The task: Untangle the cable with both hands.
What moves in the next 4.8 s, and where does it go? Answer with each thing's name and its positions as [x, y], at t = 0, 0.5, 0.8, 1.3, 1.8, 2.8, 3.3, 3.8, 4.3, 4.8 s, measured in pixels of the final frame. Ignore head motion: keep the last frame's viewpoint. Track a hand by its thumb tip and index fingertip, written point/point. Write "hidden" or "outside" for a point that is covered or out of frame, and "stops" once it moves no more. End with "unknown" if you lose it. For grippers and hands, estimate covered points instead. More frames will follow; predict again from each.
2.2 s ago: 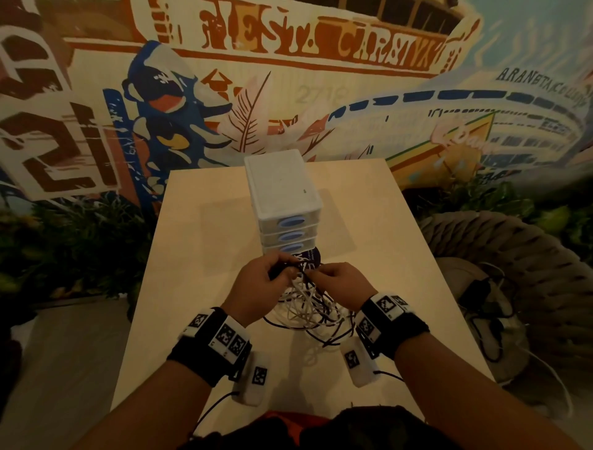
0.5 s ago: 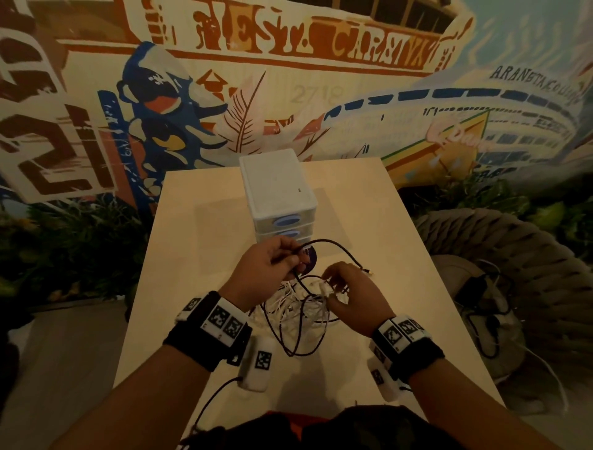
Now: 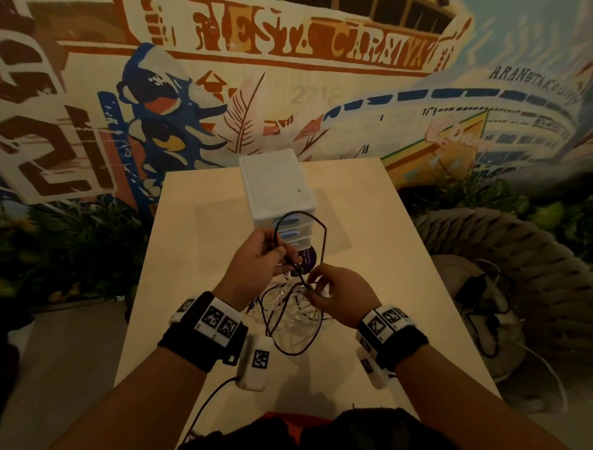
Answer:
left hand: [279, 246]/[282, 243] [312, 281]/[290, 254] [297, 270]/[301, 222] [297, 251]/[287, 277] [276, 245]/[285, 247] [286, 272]/[284, 246] [296, 266]/[294, 268] [299, 261]/[305, 266] [306, 227]/[308, 209] [299, 255]/[308, 258]
right hand: [305, 289]/[308, 280] [302, 281]/[305, 276] [301, 281]/[303, 278] [296, 290]/[310, 277] [303, 271]/[294, 262] [320, 254]/[306, 259] [299, 242]/[301, 264] [308, 233]/[313, 256] [293, 273]/[295, 277] [309, 230]/[298, 228]

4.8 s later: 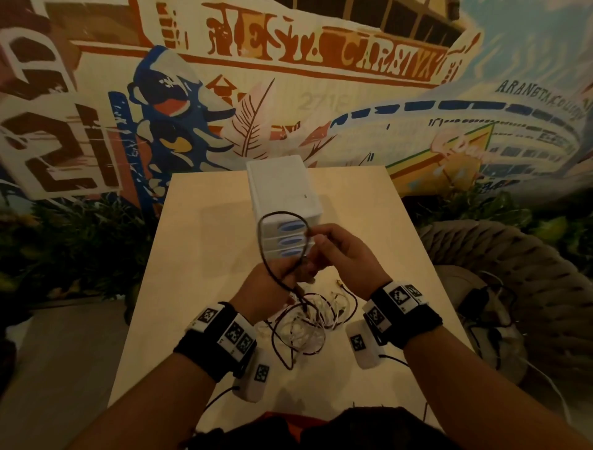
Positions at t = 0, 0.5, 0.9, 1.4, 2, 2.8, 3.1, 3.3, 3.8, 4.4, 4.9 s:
tangled bundle of black and white cables: [306, 315] [282, 301] [291, 309] [294, 305] [293, 307] [303, 304] [303, 309] [302, 309] [294, 308] [300, 302] [305, 302]
left hand: [307, 263]/[316, 266] [282, 224]/[297, 226] [295, 238]/[305, 252] [279, 264]/[301, 262] [274, 263]/[297, 263] [309, 283]/[302, 250] [307, 270]/[315, 253] [303, 267]/[301, 271] [289, 258]/[289, 271] [270, 252]/[273, 263] [256, 261]/[254, 277]
right hand: [318, 238]/[307, 236] [290, 301]/[299, 268] [307, 282]/[312, 279] [314, 279]/[316, 260] [315, 285]/[313, 276] [307, 274]/[314, 274] [309, 288]/[313, 279] [320, 282]/[320, 266] [312, 286]/[315, 282] [330, 279]/[331, 285] [347, 260]/[336, 267]

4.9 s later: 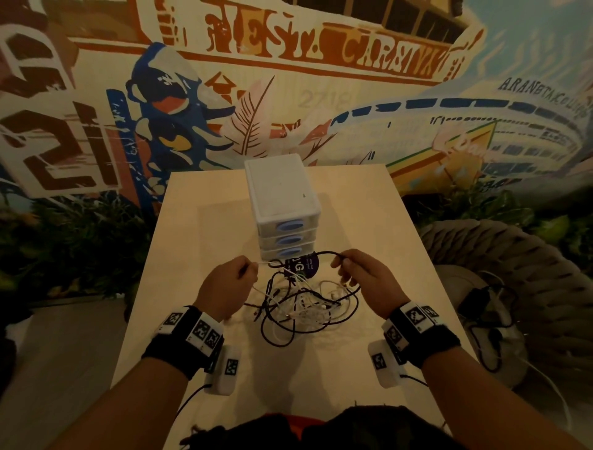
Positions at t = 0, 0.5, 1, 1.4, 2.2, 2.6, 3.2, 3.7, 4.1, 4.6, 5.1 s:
tangled bundle of black and white cables: [304, 303] [309, 309] [311, 316] [316, 312] [312, 309] [308, 311] [297, 306] [295, 307] [289, 308] [284, 307] [283, 308]
left hand: [254, 262]/[253, 278] [292, 277]/[294, 269] [333, 255]/[347, 249] [315, 265]/[320, 281] [255, 205]/[252, 194] [315, 240]/[309, 258] [271, 224]/[277, 250] [263, 224]/[272, 249] [261, 228]/[271, 253] [246, 225]/[259, 250] [231, 219]/[245, 240]
right hand: [347, 261]/[335, 269] [335, 247]/[327, 262] [309, 272]/[304, 255] [327, 233]/[316, 235] [350, 262]/[345, 287] [307, 256]/[303, 265] [315, 286]/[319, 286] [339, 277]/[332, 277] [309, 285]/[309, 291] [301, 293]/[309, 294] [299, 294]/[298, 295]

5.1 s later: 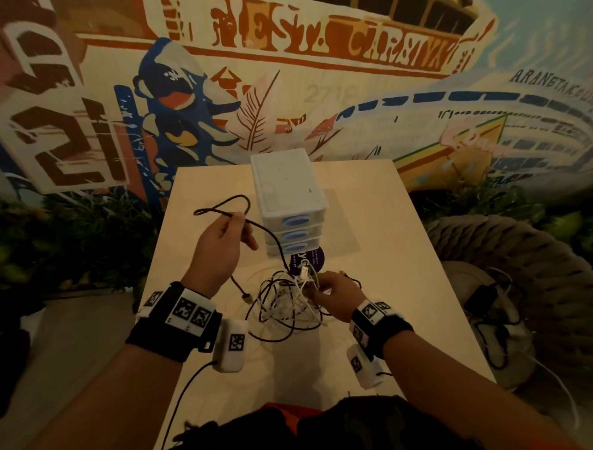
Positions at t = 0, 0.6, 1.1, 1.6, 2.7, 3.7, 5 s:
tangled bundle of black and white cables: [287, 301] [323, 277] [316, 292] [309, 299] [298, 310] [303, 306] [309, 301]
left hand: [236, 212]/[249, 233] [249, 236]/[233, 258] [311, 274]/[303, 266] [301, 274]/[296, 277] [283, 268]/[289, 280] [281, 254]/[287, 261] [320, 313]/[308, 250]
right hand: [303, 288]/[303, 289] [333, 258]/[334, 257] [324, 268]/[325, 264] [348, 266]/[367, 268] [310, 279]/[317, 278] [312, 289]/[314, 275] [313, 276]/[318, 280]

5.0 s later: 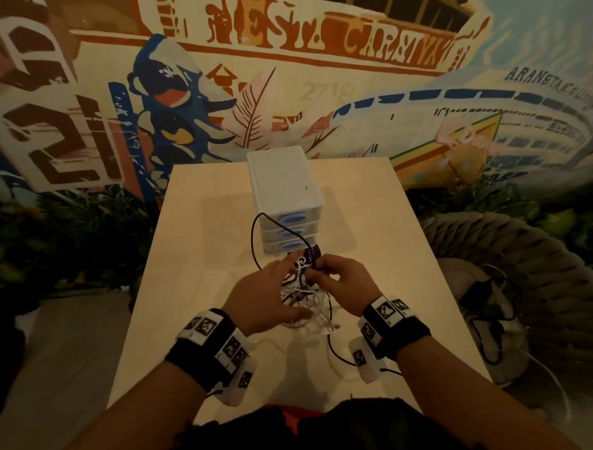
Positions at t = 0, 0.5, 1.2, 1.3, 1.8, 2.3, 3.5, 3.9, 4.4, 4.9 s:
tangled bundle of black and white cables: [304, 297] [303, 302] [312, 282] [316, 280] [313, 285] [310, 294] [307, 293] [309, 291] [310, 292] [312, 284]
left hand: [315, 309]/[303, 246] [296, 295]/[297, 260] [201, 224]/[217, 227] [183, 217]/[200, 219] [301, 276]/[292, 277] [298, 289]/[293, 292] [280, 284]/[270, 266] [233, 267]/[226, 271] [330, 288]/[321, 280] [285, 271]/[285, 275]
right hand: [308, 271]/[313, 276] [324, 253]/[323, 261] [346, 243]/[345, 251] [349, 242]/[347, 249] [330, 245]/[331, 251] [328, 246]/[330, 254] [345, 262]/[342, 261] [340, 269]/[340, 267] [326, 274]/[326, 272] [363, 241]/[359, 231]

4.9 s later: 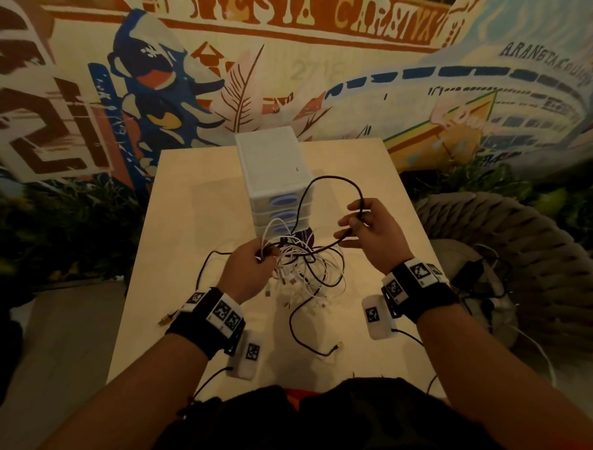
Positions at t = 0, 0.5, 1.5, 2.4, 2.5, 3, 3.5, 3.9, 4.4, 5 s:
tangled bundle of black and white cables: [304, 264] [298, 270] [302, 276] stops
left hand: [276, 252]/[277, 257] [258, 260]/[263, 262] [270, 269]/[272, 269] [263, 276]/[284, 256] [265, 268]/[276, 252] [296, 269]/[296, 266] [293, 256]/[296, 257] [303, 266]/[296, 260] [284, 262]/[276, 264] [302, 260]/[301, 261]
right hand: [354, 220]/[350, 210] [371, 236]/[368, 224] [334, 288]/[356, 248] [325, 275]/[316, 277] [326, 276]/[317, 277] [325, 263]/[322, 272] [323, 256]/[316, 256] [314, 248]/[314, 268] [326, 240]/[327, 258] [313, 251]/[319, 264]

